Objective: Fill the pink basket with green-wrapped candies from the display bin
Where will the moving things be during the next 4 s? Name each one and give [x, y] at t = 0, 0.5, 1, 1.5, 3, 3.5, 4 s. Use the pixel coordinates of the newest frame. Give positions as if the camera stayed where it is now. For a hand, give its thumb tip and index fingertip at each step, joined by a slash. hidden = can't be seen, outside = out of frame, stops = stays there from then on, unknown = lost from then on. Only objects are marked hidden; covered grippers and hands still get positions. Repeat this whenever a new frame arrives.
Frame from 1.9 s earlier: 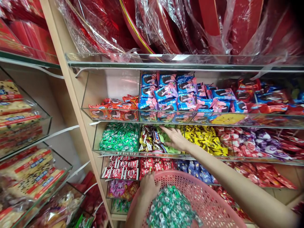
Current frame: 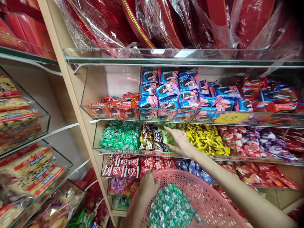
pink perforated plastic basket: [186, 206] [191, 224] outside hidden outside outside outside
light green wrapped candy: [170, 137] [166, 185] outside hidden hidden hidden hidden
right hand: [168, 144]/[164, 127] [171, 192]/[166, 166] outside/[149, 226] [168, 170]/[162, 163] [160, 223]/outside [162, 227]/outside [178, 142]/[177, 145]

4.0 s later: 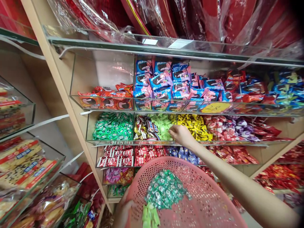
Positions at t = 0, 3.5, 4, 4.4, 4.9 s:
pink perforated plastic basket: [183, 201] [185, 206] [184, 200] [181, 194] [183, 196]
left hand: [139, 194]/[140, 189] [138, 191]/[139, 185] [142, 190]/[140, 178] [138, 187]/[140, 181] [136, 188]/[138, 184]
right hand: [169, 131]/[169, 134] [150, 215]/[149, 214] [155, 198]/[149, 192] [175, 141]/[171, 140] [169, 136]/[172, 140]

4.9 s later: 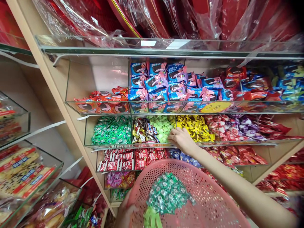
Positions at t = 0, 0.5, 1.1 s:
pink perforated plastic basket: [185, 201] [187, 208] [189, 216]
light green wrapped candy: [170, 136] [174, 139] [166, 223]
right hand: [168, 138]/[171, 142] [173, 137]/[172, 140] [169, 217]/[169, 218]

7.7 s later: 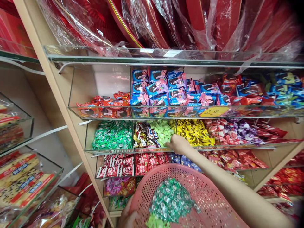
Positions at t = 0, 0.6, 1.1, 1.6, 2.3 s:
pink perforated plastic basket: [186, 204] [187, 206] [188, 209] [192, 222] [192, 218]
light green wrapped candy: hidden hidden [172, 141] [158, 211] hidden
left hand: [136, 200]/[137, 196] [137, 200]/[138, 195] [138, 202]/[139, 197] [139, 213]/[140, 193] [138, 212]/[140, 191]
right hand: [166, 143]/[171, 144] [168, 144]/[171, 147] [169, 140]/[174, 145] [158, 208]/[168, 214] outside

